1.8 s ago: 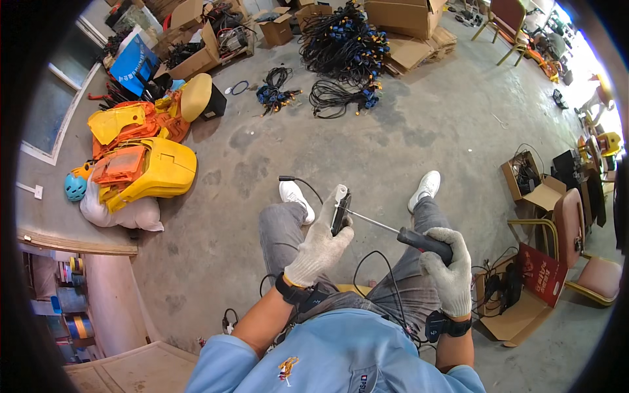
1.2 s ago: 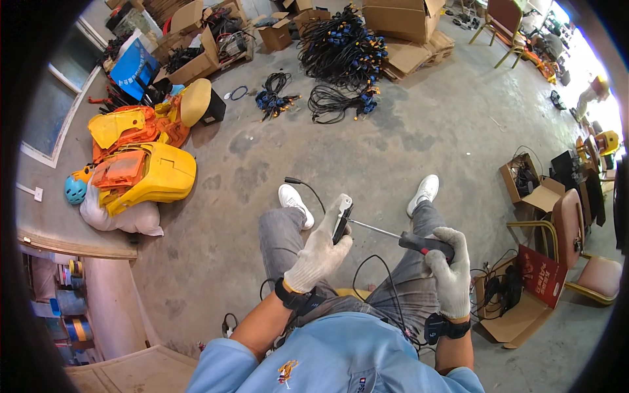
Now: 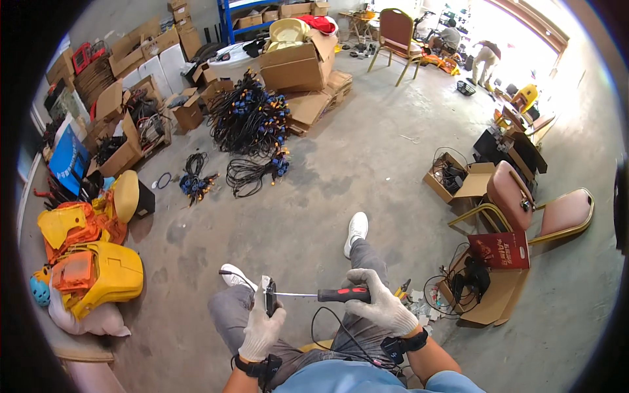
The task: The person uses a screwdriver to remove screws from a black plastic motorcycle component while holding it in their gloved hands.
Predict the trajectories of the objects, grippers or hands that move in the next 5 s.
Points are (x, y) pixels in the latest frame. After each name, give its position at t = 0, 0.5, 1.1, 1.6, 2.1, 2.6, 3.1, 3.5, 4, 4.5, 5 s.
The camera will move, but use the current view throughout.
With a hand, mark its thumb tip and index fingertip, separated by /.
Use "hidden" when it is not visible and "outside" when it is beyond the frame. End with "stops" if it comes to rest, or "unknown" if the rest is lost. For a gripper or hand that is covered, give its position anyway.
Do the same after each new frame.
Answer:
right hand: (349, 300)/(352, 271) (340, 301)/(346, 279) (345, 298)/(351, 269) (359, 288)/(359, 271) (357, 294)/(357, 269) (357, 295)/(358, 274) (353, 297)/(354, 276) (343, 299)/(349, 272) (344, 299)/(349, 281) (343, 299)/(347, 279) (341, 306)/(341, 285)

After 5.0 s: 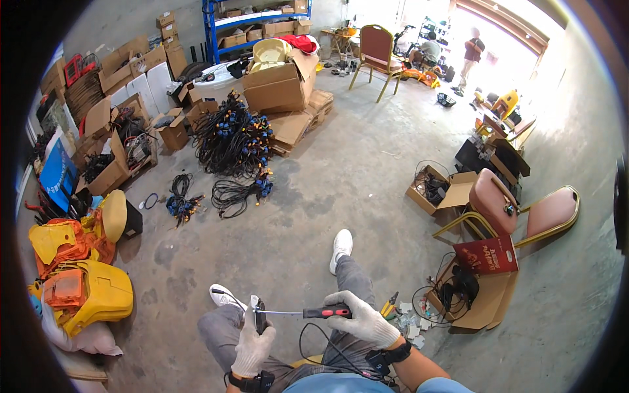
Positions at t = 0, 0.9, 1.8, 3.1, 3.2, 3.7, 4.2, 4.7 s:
black plastic motorcycle component with cable: (260, 316) (266, 317) (241, 317) (234, 322) (237, 320) (238, 304) (238, 297) (238, 297)
screwdriver with black and red handle: (308, 312) (315, 313) (299, 297) (300, 316) (299, 309) (306, 309) (314, 316) (316, 319)
left hand: (272, 328)/(257, 308) (273, 329)/(255, 301) (235, 320)/(242, 307) (246, 333)/(250, 333) (250, 332)/(253, 328) (254, 312)/(251, 305) (254, 307)/(256, 302) (256, 307)/(258, 303)
right hand: (329, 321)/(329, 301) (338, 321)/(336, 305) (298, 295)/(307, 304) (299, 316)/(307, 322) (300, 311)/(306, 314) (322, 315)/(314, 306) (330, 327)/(325, 313) (333, 330)/(329, 315)

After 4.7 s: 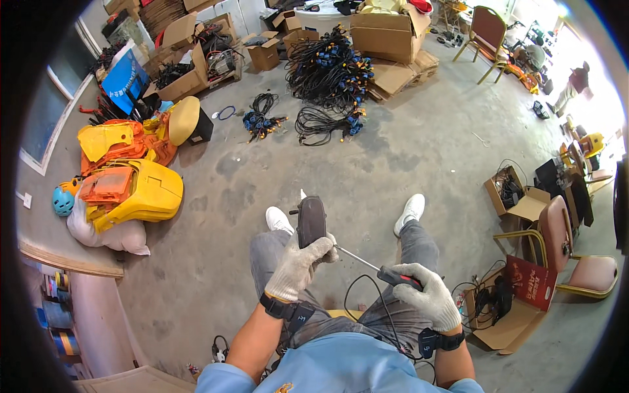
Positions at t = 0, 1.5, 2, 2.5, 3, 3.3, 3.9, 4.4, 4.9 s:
black plastic motorcycle component with cable: (312, 224) (314, 226) (315, 227) (313, 228) (314, 229) (312, 232) (302, 241) (306, 243) (318, 230)
screwdriver with black and red handle: (383, 273) (384, 276) (383, 276) (384, 277) (384, 280) (382, 278) (369, 272) (371, 273) (384, 265)
left hand: (328, 240)/(330, 237) (329, 247)/(331, 240) (331, 249)/(330, 238) (329, 254)/(330, 242) (329, 255)/(330, 243) (327, 258)/(327, 254) (317, 260)/(315, 254) (317, 266)/(317, 251) (330, 246)/(325, 239)
right hand: (397, 290)/(396, 273) (398, 295)/(396, 276) (399, 294)/(395, 275) (399, 297)/(396, 277) (399, 298)/(397, 278) (398, 295)/(393, 275) (394, 279)/(391, 264) (392, 282)/(395, 264) (401, 276)/(401, 263)

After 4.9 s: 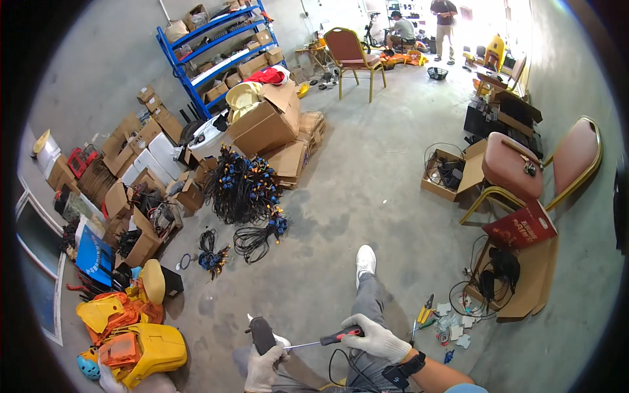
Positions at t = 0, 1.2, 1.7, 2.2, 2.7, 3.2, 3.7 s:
black plastic motorcycle component with cable: (262, 337) (307, 305) (281, 318) (279, 319) (285, 318) (282, 320) (278, 318)
screwdriver with black and red handle: (325, 340) (368, 325) (339, 331) (320, 332) stops
left hand: (277, 345)/(273, 341) (322, 318)/(317, 314) (296, 327)/(294, 325) (290, 329)/(288, 324) (294, 328)/(293, 324) (292, 328)/(291, 324) (290, 325)/(291, 318)
right hand: (343, 342)/(346, 329) (388, 329)/(395, 311) (355, 335)/(363, 318) (332, 336)/(341, 320) (329, 332)/(339, 314) (327, 337)/(337, 321) (329, 341)/(333, 326)

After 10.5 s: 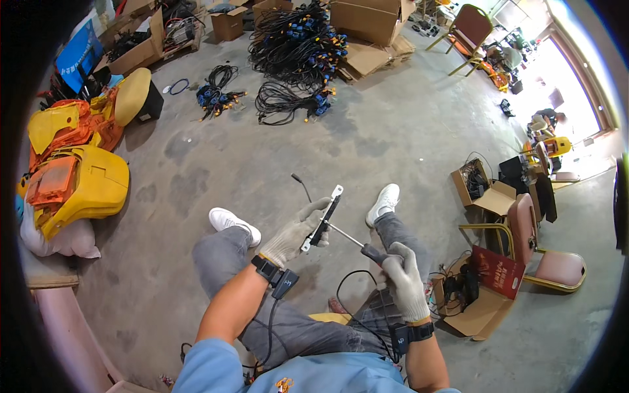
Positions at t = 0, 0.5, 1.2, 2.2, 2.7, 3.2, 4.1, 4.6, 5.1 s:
black plastic motorcycle component with cable: (324, 220) (317, 223) (317, 222) (318, 223) (296, 196) (296, 199) (291, 200) (294, 200) (312, 206)
screwdriver with black and red handle: (368, 250) (361, 250) (359, 252) (357, 256) (365, 243) (334, 268) (329, 277) (345, 245) (364, 261)
left hand: (318, 211)/(326, 202) (312, 214)/(319, 205) (311, 214)/(319, 205) (312, 214)/(319, 205) (281, 183)/(300, 194) (279, 189)/(303, 196) (302, 214)/(304, 209) (305, 216)/(305, 206) (317, 225)/(320, 216)
right hand: (388, 264)/(393, 249) (380, 265)/(388, 249) (377, 265)/(375, 257) (372, 268)/(369, 262) (373, 253)/(368, 250) (332, 273)/(332, 277) (331, 281)/(331, 285) (351, 248)/(348, 248) (375, 269)/(367, 262)

